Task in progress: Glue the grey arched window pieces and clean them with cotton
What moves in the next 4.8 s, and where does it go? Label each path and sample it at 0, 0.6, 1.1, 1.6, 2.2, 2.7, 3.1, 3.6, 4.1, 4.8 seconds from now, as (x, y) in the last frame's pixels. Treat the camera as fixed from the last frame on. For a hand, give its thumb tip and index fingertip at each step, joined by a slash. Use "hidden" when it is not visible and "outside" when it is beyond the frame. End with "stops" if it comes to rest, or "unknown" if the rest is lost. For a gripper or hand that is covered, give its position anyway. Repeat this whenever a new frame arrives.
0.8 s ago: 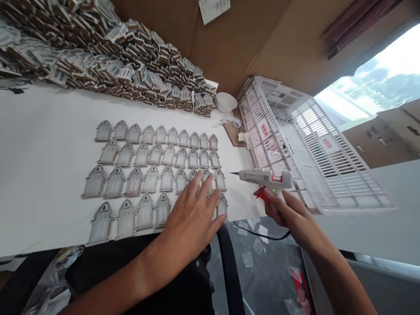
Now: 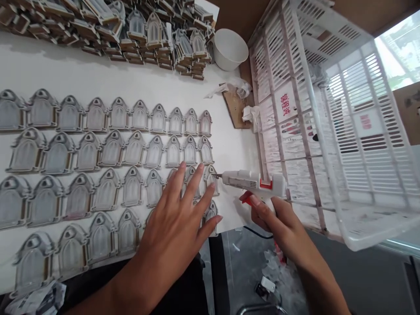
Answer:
white hot glue gun with red trigger: (257, 184) (256, 184) (248, 181) (298, 188) (270, 198) (258, 199) (257, 199) (250, 195) (262, 201) (230, 192)
left hand: (218, 213)/(215, 186) (217, 212)/(213, 186) (218, 211)/(213, 185) (211, 207)/(211, 187) (210, 207)/(210, 185) (211, 210)/(211, 185) (211, 208)/(210, 186) (211, 207)/(210, 185) (195, 214)/(191, 185) (192, 215)/(191, 188)
right hand: (251, 194)/(261, 220) (247, 201)/(257, 216) (250, 201)/(249, 184) (281, 211)/(275, 211) (263, 216)/(279, 240) (255, 217)/(269, 235) (253, 218)/(277, 240) (252, 212)/(286, 235) (255, 224)/(266, 240) (224, 206)/(236, 226)

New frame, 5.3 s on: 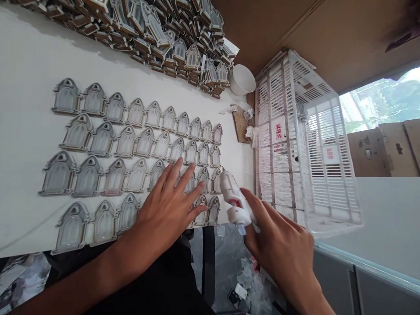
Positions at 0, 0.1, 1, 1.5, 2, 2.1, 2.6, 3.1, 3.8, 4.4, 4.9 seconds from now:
white hot glue gun with red trigger: (234, 198) (252, 203) (241, 196) (235, 192) (254, 197) (243, 191) (227, 185) (223, 187) (237, 194) (229, 198) (226, 198)
left hand: (204, 203)/(204, 183) (203, 202)/(203, 183) (199, 201)/(202, 183) (199, 201)/(203, 182) (193, 206)/(193, 186) (188, 208)/(190, 186) (185, 208)/(188, 187) (184, 206)/(188, 187) (185, 206)/(187, 188) (183, 203)/(188, 185) (183, 204)/(189, 185)
right hand: (249, 217)/(240, 193) (249, 215)/(243, 203) (235, 208)/(250, 229) (236, 207)/(257, 224) (248, 211)/(255, 228) (237, 204)/(233, 214) (220, 196)/(220, 209) (217, 200)/(236, 221) (232, 208)/(233, 208) (223, 209)/(226, 224) (221, 210)/(235, 226)

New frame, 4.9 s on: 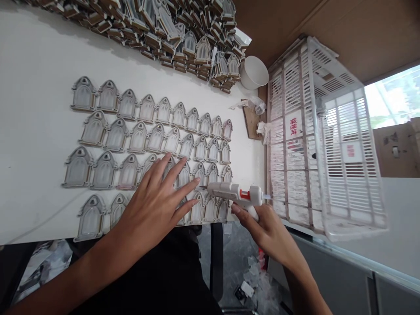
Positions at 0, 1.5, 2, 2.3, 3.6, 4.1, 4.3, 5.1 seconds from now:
white hot glue gun with red trigger: (237, 194) (223, 181) (222, 181) (216, 187) (224, 193) (223, 193) (217, 194) (239, 193)
left hand: (193, 199)/(199, 180) (178, 198)/(183, 178) stops
right hand: (232, 206)/(245, 223) (215, 193)/(218, 207) (215, 192)/(233, 212) (217, 199)/(215, 187) (218, 206)/(237, 225) (217, 207)/(237, 225) (216, 208)/(237, 228) (237, 212)/(248, 221)

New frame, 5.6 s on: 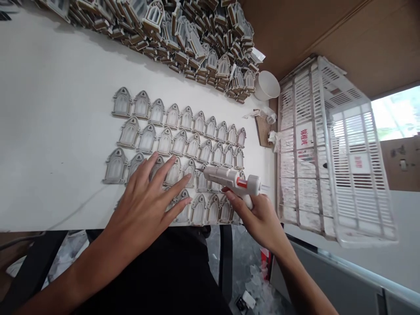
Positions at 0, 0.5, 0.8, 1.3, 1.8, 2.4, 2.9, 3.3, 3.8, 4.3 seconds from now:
white hot glue gun with red trigger: (234, 181) (224, 181) (222, 182) (232, 177) (265, 176) (261, 192) (234, 195) (228, 194) (227, 195) (213, 197)
right hand: (227, 193)/(226, 202) (218, 191)/(225, 206) (219, 194)/(221, 199) (245, 196)/(238, 170) (253, 187)/(268, 213) (252, 204)/(243, 205) (229, 206)/(223, 211) (224, 205)/(221, 212) (225, 205)/(249, 227) (219, 212)/(221, 204)

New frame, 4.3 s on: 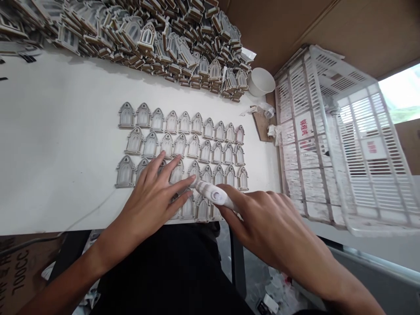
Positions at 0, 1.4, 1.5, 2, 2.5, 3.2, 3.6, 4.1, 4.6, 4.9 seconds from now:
white hot glue gun with red trigger: (213, 193) (211, 178) (211, 179) (205, 174) (207, 168) (214, 183) (210, 185) (211, 189) (196, 174) (193, 176)
left hand: (190, 194)/(195, 178) (175, 199)/(179, 179) (175, 199)/(179, 179) (174, 199)/(178, 179) (174, 196)/(178, 180) (172, 195)/(179, 180) (172, 195)/(179, 180) (174, 195)/(180, 180) (151, 202)/(159, 180) (152, 202)/(158, 182)
right hand: (220, 206)/(222, 200) (207, 191)/(215, 205) (208, 191)/(218, 207) (206, 188)/(217, 195) (206, 181)/(233, 195) (210, 195)/(234, 209) (209, 197)/(234, 211) (209, 208)/(226, 215) (188, 188)/(199, 199) (187, 190)/(203, 206)

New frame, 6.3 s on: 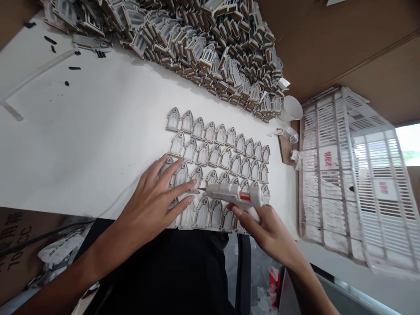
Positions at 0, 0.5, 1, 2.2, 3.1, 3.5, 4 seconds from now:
white hot glue gun with red trigger: (237, 194) (229, 195) (224, 198) (213, 182) (230, 188) (216, 192) (212, 191)
left hand: (189, 198)/(195, 183) (189, 199)/(195, 183) (190, 198)/(195, 183) (176, 196)/(183, 180) (170, 200)/(179, 184) stops
right hand: (233, 207)/(236, 220) (227, 206)/(243, 225) (226, 211)/(241, 225) (210, 193)/(229, 213) (224, 203)/(232, 219) (211, 204)/(236, 224) (210, 204)/(238, 225)

